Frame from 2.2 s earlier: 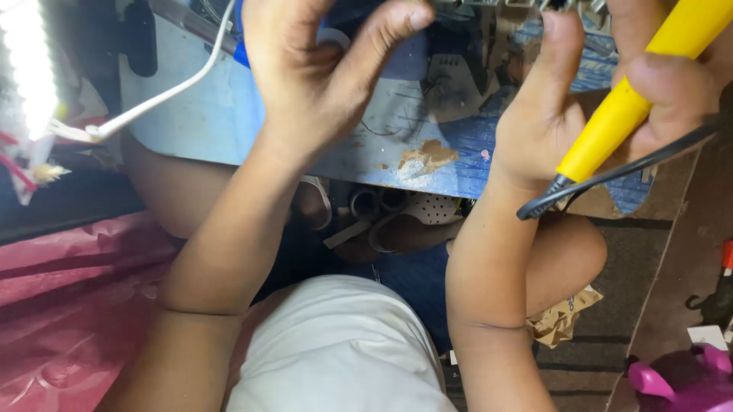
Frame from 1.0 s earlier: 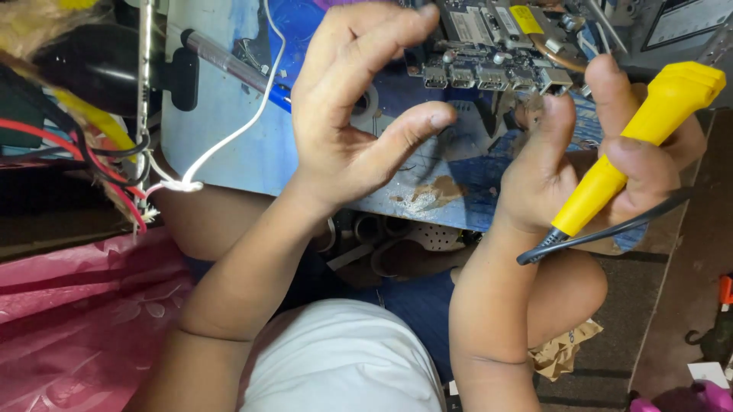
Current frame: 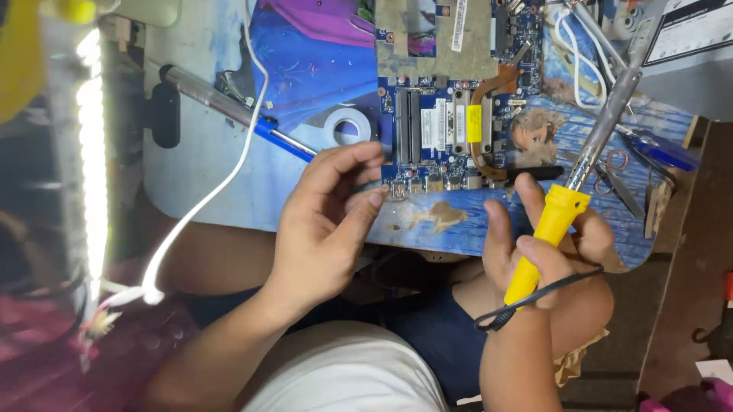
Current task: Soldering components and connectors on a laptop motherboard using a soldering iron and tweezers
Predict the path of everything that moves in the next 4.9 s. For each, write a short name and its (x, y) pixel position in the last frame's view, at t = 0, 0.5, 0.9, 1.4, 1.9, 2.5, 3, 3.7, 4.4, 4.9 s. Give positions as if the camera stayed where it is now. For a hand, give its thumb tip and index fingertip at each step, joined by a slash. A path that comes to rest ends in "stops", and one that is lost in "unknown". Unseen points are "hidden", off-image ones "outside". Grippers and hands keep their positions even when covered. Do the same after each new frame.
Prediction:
blue laptop motherboard: (452, 74) (449, 77) (449, 85) (451, 86) (462, 94) (464, 94) (458, 95) (453, 95) (454, 95) (459, 97)
left hand: (377, 192)/(377, 149) (377, 197)/(385, 165) (376, 195)/(385, 165) (382, 199)/(388, 171) (408, 210)/(410, 176) (411, 212)/(412, 176) (397, 204)/(407, 173) (388, 195)/(405, 169) (402, 200)/(403, 185) (406, 207)/(406, 185)
right hand: (491, 206)/(531, 240) (483, 215)/(530, 237) (497, 215)/(528, 229) (480, 213)/(531, 234) (490, 216)/(535, 237) (493, 214)/(537, 237) (485, 215)/(537, 236) (483, 216)/(534, 236) (487, 222)/(529, 238) (524, 251)/(576, 247)

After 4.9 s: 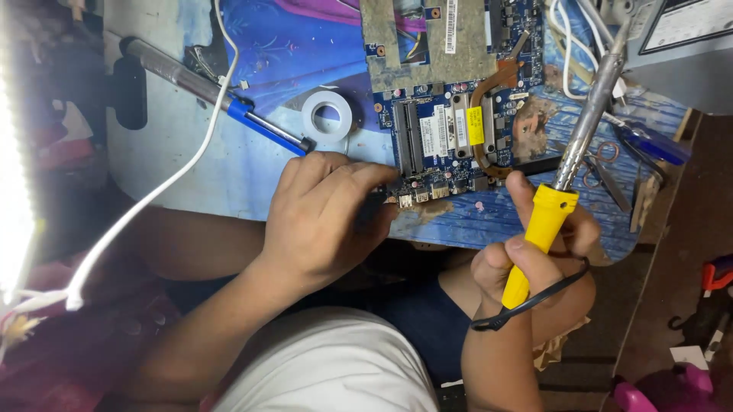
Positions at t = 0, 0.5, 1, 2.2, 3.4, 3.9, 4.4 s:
yellow soldering iron: (554, 201) (592, 236) (654, 237) outside outside outside outside
blue laptop motherboard: (447, 80) (488, 74) (521, 79) (613, 61) (661, 87) (672, 117) (665, 141)
left hand: (390, 196)/(389, 173) (452, 223)/(413, 183) (499, 232)/(471, 190) (534, 203)/(546, 169) unknown
right hand: (510, 243)/(562, 240) (466, 249)/(520, 281) (554, 269)/(524, 213) (650, 231)/(687, 242) (723, 256)/outside outside outside

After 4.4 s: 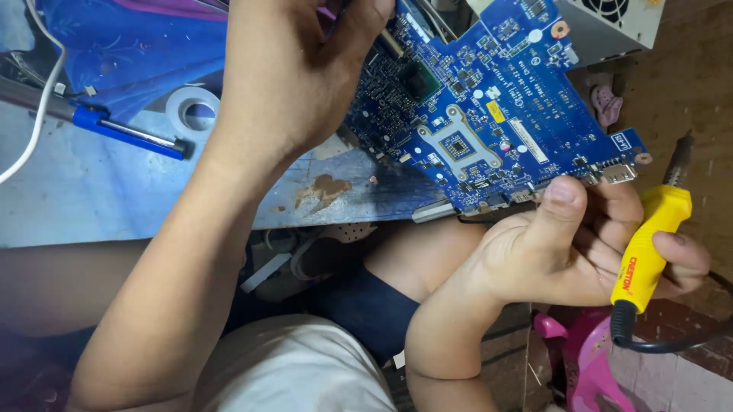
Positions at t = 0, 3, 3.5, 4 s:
yellow soldering iron: (670, 203) (683, 73) (691, 44) (682, 38)
blue laptop motherboard: (464, 86) (304, 90) stops
left hand: outside/(361, 16) (305, 3)/outside (316, 6)/outside (337, 16)/outside
right hand: (583, 178)/(648, 240) (694, 144)/(653, 114) (712, 115)/(689, 103) (699, 109)/(665, 85)

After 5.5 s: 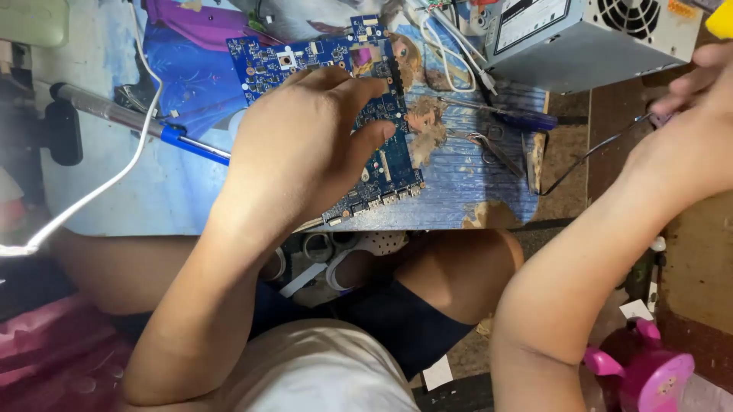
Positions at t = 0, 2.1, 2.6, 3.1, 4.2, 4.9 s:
white tape roll: hidden (239, 121) (239, 121) (239, 121) (210, 99) (217, 100)
left hand: (385, 128)/(378, 82) (353, 149)/(344, 116) (342, 147)/(336, 121) (277, 229)/(275, 216) (227, 127)/(215, 104) (301, 206)/(285, 186)

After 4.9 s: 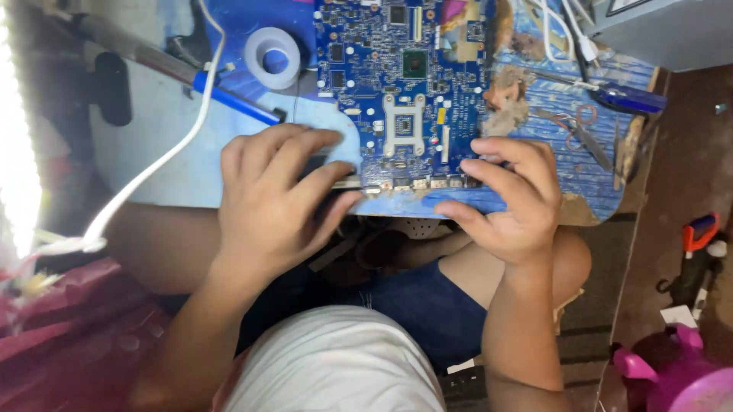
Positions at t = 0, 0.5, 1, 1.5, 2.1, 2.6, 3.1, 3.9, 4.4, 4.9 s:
blue laptop motherboard: (407, 78) (416, 79) (432, 74) (445, 85) (416, 110) (421, 118) (402, 113) (395, 112) stops
curved metal tweezers: (615, 147) (615, 147) (615, 147) (615, 147) (615, 147) (615, 147) (622, 157) (557, 182) (493, 231) (483, 254)
left hand: (360, 188)/(343, 164) (342, 178)/(329, 159) (421, 198)/(415, 175) (414, 255)/(417, 248) (395, 247)/(398, 226) (392, 238)/(400, 247) (387, 238)/(396, 244) (391, 241)/(401, 231) stops
right hand: (437, 208)/(465, 164) (479, 181)/(476, 179) (451, 200)/(466, 177) (441, 205)/(457, 185) (411, 238)/(435, 226) (424, 243)/(434, 223) (610, 155)/(626, 137) (572, 187)/(590, 160) (506, 252)/(501, 221) (470, 253)/(481, 240)

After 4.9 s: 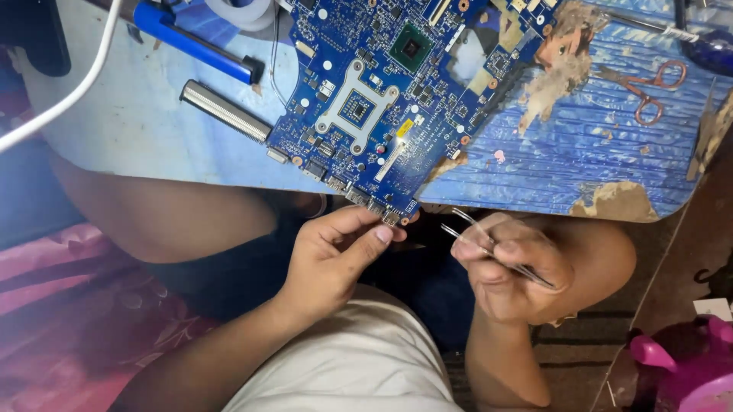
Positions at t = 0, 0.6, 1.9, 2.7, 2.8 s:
curved metal tweezers: (502, 254) (490, 250) (474, 253) stops
left hand: (390, 231)/(402, 221) (383, 211)/(397, 229) (408, 222)/(408, 234) (420, 230)/(418, 231) (420, 231)/(418, 231)
right hand: (486, 250)/(502, 240) (491, 255)/(471, 235) (456, 230)/(451, 221) (435, 243)/(438, 221) (428, 240)/(437, 219)

